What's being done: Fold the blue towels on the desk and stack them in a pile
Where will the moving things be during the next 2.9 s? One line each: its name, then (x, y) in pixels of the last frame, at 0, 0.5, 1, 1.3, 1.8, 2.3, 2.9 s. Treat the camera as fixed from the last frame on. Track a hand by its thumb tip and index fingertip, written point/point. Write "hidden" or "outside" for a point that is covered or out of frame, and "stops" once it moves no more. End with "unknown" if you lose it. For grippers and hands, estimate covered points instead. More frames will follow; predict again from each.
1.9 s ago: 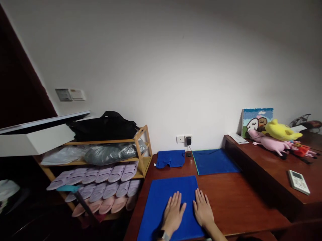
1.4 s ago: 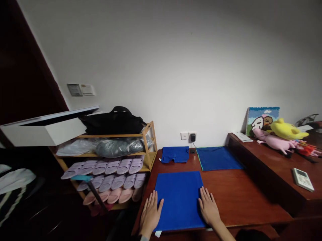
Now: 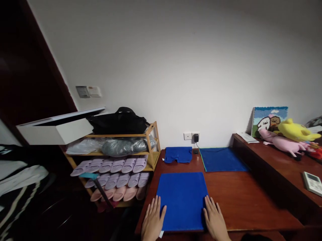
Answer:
left hand: (165, 208)/(160, 196) (165, 208)/(159, 196) (194, 185)/(190, 177) (163, 191)/(160, 183) (163, 194)/(159, 185) (167, 188)/(163, 179) (169, 198)/(163, 188)
right hand: (204, 208)/(204, 197) (198, 184)/(200, 176) (199, 183)/(200, 176) (199, 183)/(201, 176) (201, 196)/(202, 187) (198, 198)/(200, 188) (198, 197)/(200, 187)

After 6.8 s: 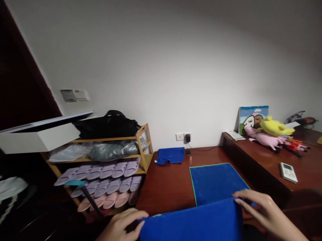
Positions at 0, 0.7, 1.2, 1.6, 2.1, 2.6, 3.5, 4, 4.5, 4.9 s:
blue towel with white tag: (194, 223) (221, 163) (221, 183) (221, 183) (218, 166) (213, 156) stops
blue towel with green edging: (217, 182) (217, 182) (217, 182) (196, 184) (196, 167) (196, 158) stops
blue towel with white tag: (171, 155) (171, 155) (171, 155) (171, 155) (171, 155) (171, 155) (174, 184) (185, 195) (188, 200) (186, 203)
left hand: (148, 215)/(154, 213) (199, 175)/(203, 175) (202, 206)/(207, 207) (163, 192)/(163, 187) (152, 192)/(153, 186) (152, 193)/(153, 186) (151, 191)/(153, 189) (155, 209)/(157, 199) unknown
right hand: (239, 203)/(233, 197) (254, 168)/(251, 166) (253, 199)/(249, 199) (214, 193)/(214, 184) (212, 172)/(213, 165) (211, 161)/(211, 157) (173, 212)/(172, 202) (171, 209)/(168, 205) (163, 213)/(163, 209) (170, 219)/(174, 222)

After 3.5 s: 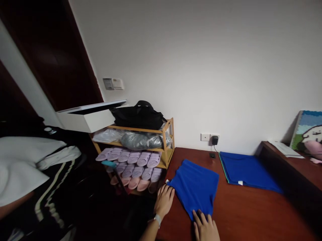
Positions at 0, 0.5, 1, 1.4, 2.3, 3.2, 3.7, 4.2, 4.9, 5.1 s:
blue towel with white tag: (196, 187) (210, 207) (214, 214) (215, 223) (226, 212) (221, 209) (215, 212) (217, 212) (218, 213) (219, 214)
left hand: (173, 189)/(174, 187) (176, 211)/(179, 200) unknown
right hand: (195, 220)/(193, 207) (195, 220)/(191, 212) (185, 220)/(185, 214) (198, 240)/outside outside outside (282, 240)/(277, 227) (278, 232)/(275, 225) (262, 198)/(261, 190) (266, 200)/(266, 191)

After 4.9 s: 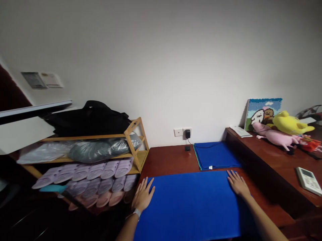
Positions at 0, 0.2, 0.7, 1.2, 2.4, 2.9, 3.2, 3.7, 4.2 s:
left hand: (154, 187)/(153, 178) (153, 186)/(152, 178) (154, 187)/(152, 178) (153, 186)/(151, 178) (156, 211)/(153, 198) stops
right hand: (227, 178)/(227, 171) (231, 179)/(231, 171) (197, 182)/(199, 173) (230, 178)/(232, 172) (220, 195)/(222, 184) (211, 203)/(213, 188) (191, 209)/(192, 194) (240, 193)/(240, 184) (232, 175)/(231, 169)

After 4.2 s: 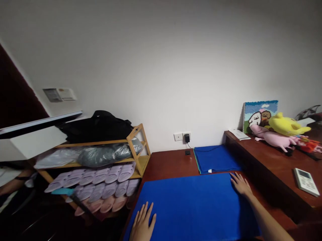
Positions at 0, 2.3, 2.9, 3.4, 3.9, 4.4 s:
blue towel with white tag: (191, 208) (163, 212) (159, 213) (155, 209) (181, 222) (182, 215)
right hand: (232, 178)/(231, 173) (147, 186)/(143, 186) (156, 178)/(153, 177) (188, 167)/(189, 164) (213, 175)/(215, 174) (235, 191)/(237, 190)

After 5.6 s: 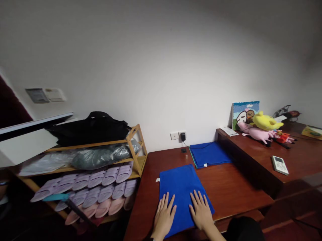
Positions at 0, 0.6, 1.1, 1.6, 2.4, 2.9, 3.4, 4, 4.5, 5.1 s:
blue towel with white tag: (183, 195) (179, 200) (178, 201) (179, 200) (177, 199) (177, 199) (177, 199) (177, 200) (177, 199) (175, 200)
left hand: (174, 206)/(174, 194) (173, 199)/(173, 189) (174, 199)/(172, 189) (178, 195)/(176, 185) (161, 184)/(158, 178) (172, 182)/(169, 175) (170, 189)/(165, 181) (165, 191)/(162, 183) (174, 198)/(172, 189) (159, 201)/(154, 191)
right hand: (189, 204)/(190, 193) (190, 205)/(192, 193) (193, 193)/(190, 188) (190, 179)/(191, 172) (191, 179)/(193, 171) (191, 178)/(193, 171) (191, 178)/(193, 171) (194, 187)/(195, 179) (194, 190)/(195, 181) (196, 200)/(197, 190)

